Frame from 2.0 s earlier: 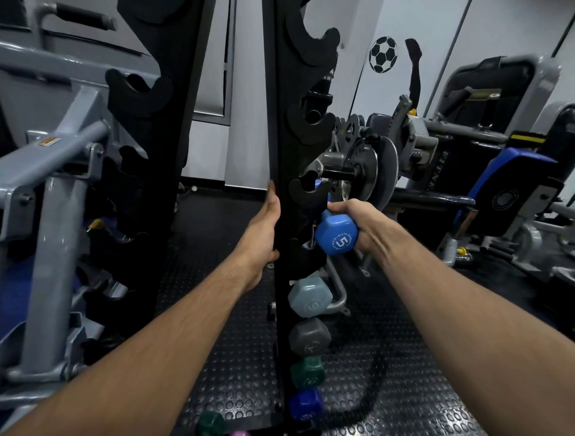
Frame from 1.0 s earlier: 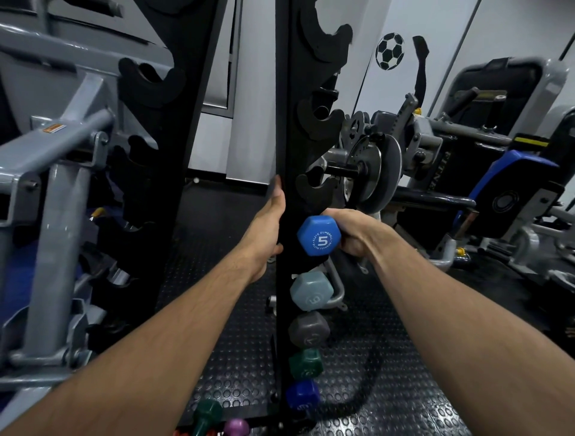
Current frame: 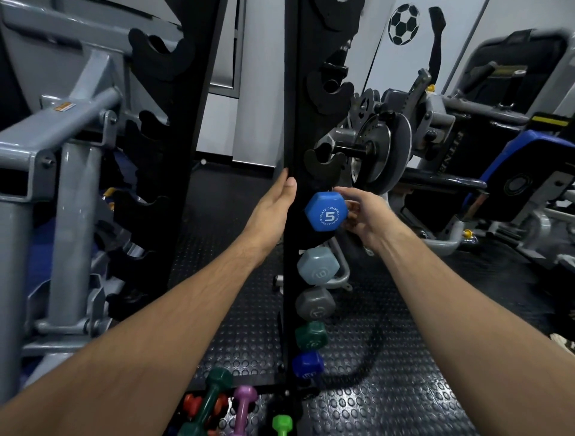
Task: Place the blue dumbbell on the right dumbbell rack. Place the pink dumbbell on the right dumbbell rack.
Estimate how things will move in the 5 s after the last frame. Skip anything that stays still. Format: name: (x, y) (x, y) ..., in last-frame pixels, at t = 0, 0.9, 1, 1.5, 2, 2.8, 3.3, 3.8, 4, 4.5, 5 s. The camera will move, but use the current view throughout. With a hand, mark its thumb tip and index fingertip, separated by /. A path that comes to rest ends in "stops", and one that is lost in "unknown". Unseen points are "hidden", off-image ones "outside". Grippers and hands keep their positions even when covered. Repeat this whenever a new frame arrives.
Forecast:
pink dumbbell: hidden outside outside outside outside outside (306, 365) (400, 188) (382, 148) (342, 149) (339, 152)
left hand: (294, 176)/(288, 165) (198, 412)/(190, 407) outside/(182, 433) outside outside outside (296, 403)/(283, 388) (277, 128)/(282, 127) (288, 84)/(300, 91) (287, 89)/(299, 95) (292, 84)/(297, 97)
right hand: (337, 193)/(333, 195) outside/(284, 423) outside outside outside outside (309, 362)/(306, 356) (390, 168)/(383, 181) (370, 133)/(373, 141) (345, 132)/(338, 135) (332, 133)/(331, 142)

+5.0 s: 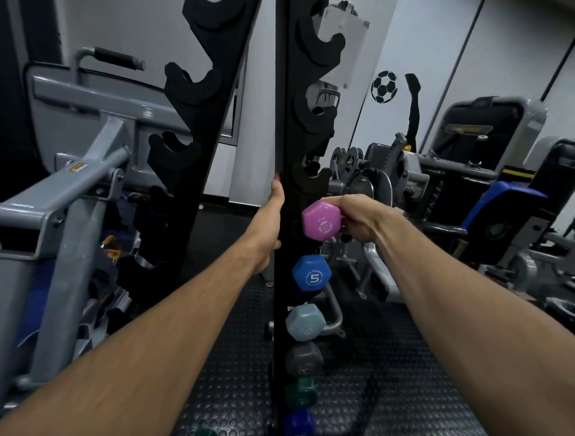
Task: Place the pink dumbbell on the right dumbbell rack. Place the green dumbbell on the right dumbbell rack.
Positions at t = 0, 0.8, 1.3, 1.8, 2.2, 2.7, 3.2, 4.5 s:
left hand: (279, 176)/(284, 177) (281, 180)/(281, 175) (279, 180)/(279, 180) (259, 267)/(254, 256) (225, 414)/(218, 403) outside outside outside
right hand: (316, 204)/(316, 209) (328, 202)/(315, 213) (334, 199)/(317, 210) (337, 273)/(343, 261) (299, 429)/(309, 413) outside outside outside

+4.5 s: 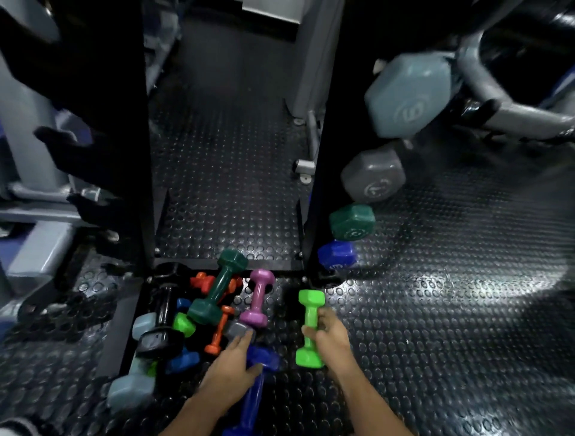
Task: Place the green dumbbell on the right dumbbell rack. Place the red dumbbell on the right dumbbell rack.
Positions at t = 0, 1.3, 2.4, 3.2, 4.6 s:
bright green dumbbell: (311, 328) hidden outside hidden hidden

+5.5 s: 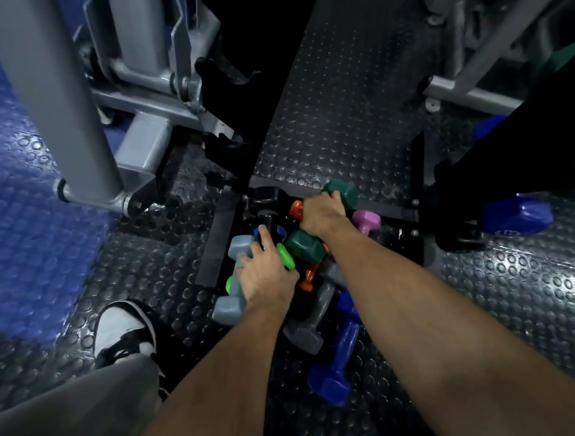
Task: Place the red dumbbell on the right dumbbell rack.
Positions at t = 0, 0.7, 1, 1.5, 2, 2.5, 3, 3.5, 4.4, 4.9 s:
red dumbbell: hidden (302, 217) (294, 217) (354, 212) outside hidden hidden hidden hidden hidden
left hand: (295, 272)/(258, 226) (296, 268)/(253, 236) (289, 264)/(250, 238) (313, 244)/(289, 202) outside/(527, 140) unknown
right hand: (302, 222)/(309, 213) (304, 235)/(313, 218) (289, 223)/(305, 219) (373, 215)/(373, 197) outside unknown

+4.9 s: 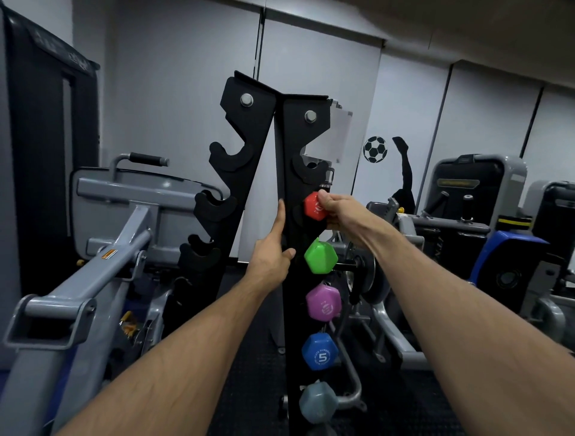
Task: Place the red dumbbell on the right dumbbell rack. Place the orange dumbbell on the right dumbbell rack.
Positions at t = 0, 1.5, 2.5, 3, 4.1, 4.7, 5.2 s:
left hand: (290, 249)/(281, 195) outside outside outside outside outside outside
right hand: (316, 193)/(307, 205) outside outside outside outside outside outside

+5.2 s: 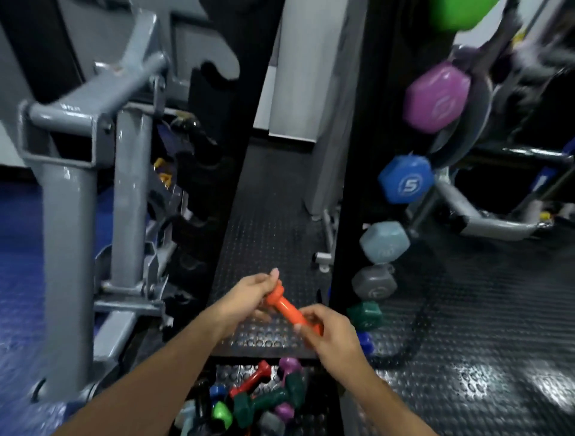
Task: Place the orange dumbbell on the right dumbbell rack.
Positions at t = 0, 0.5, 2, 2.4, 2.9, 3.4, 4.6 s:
orange dumbbell: (292, 312) (415, 138) hidden outside outside outside outside
left hand: (278, 271)/(282, 288) (329, 105)/(345, 110) outside outside outside outside outside
right hand: (295, 327)/(296, 320) (432, 152)/(429, 138) outside outside outside outside outside

